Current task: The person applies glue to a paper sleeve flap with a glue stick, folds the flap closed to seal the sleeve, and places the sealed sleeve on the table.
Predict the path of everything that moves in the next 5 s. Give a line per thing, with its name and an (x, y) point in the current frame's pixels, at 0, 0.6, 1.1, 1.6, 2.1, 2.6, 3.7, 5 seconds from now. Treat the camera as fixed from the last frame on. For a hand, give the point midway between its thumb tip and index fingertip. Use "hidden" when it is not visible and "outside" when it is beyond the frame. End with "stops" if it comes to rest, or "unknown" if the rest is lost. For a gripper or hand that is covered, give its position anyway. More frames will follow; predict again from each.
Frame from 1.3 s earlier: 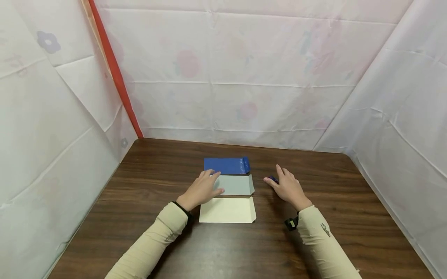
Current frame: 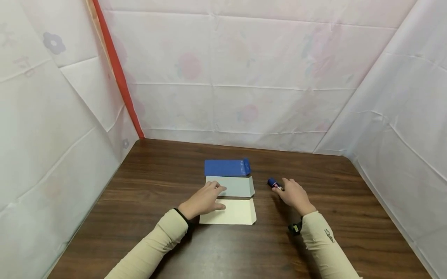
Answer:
blue and white glue stick: (278, 187) (278, 187) (277, 189) (277, 190) (277, 189) (277, 187) (271, 184) (262, 186)
dark blue glue stick cap: (271, 182) (271, 182) (270, 182) (270, 183) (269, 182) (269, 180) (263, 177) (252, 178)
left hand: (220, 200) (220, 211) (219, 215) (219, 215) (219, 215) (219, 216) (218, 214) (221, 196)
right hand: (273, 185) (273, 190) (272, 193) (273, 193) (272, 191) (271, 189) (265, 187) (255, 189)

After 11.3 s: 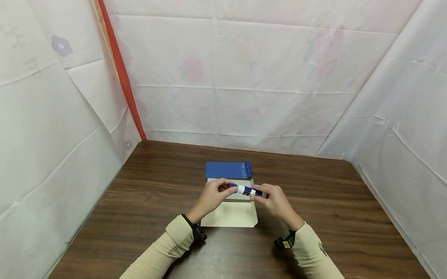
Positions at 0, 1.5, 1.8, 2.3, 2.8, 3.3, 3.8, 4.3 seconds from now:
blue and white glue stick: (251, 192) (257, 189) (260, 188) (263, 188) (266, 188) (269, 188) (271, 187) (273, 187)
dark blue glue stick cap: (233, 187) (231, 189) (231, 189) (232, 188) (233, 188) (237, 186) (239, 186) (245, 188)
left hand: (231, 189) (229, 191) (229, 190) (229, 189) (229, 190) (232, 189) (235, 187) (241, 190)
right hand: (244, 195) (250, 192) (252, 192) (256, 192) (259, 191) (262, 191) (264, 190) (267, 189)

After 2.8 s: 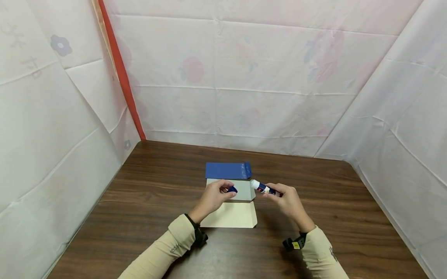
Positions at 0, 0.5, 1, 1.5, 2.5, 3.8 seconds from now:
blue and white glue stick: (265, 189) (269, 188) (270, 187) (273, 187) (277, 186) (278, 187)
dark blue glue stick cap: (233, 189) (236, 187) (239, 187) (245, 189) (259, 195) (265, 200)
left hand: (229, 191) (232, 189) (235, 188) (241, 190) (254, 197) (258, 201)
right hand: (259, 192) (261, 192) (264, 191) (267, 190) (270, 189) (271, 189)

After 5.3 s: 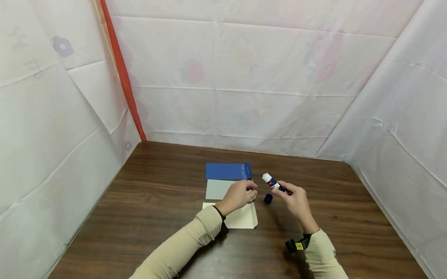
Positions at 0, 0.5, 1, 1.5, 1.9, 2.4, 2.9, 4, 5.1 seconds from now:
blue and white glue stick: (276, 185) (271, 186) (266, 187) (262, 187) (258, 188) (256, 189) (254, 190) (251, 189) (249, 189)
left hand: (252, 191) (245, 188) (242, 189) (242, 187) (244, 188) (247, 191) (246, 191) (244, 189) (242, 187)
right hand: (269, 187) (265, 187) (259, 189) (255, 190) (252, 191) (249, 191) (248, 193) (246, 194) (245, 199)

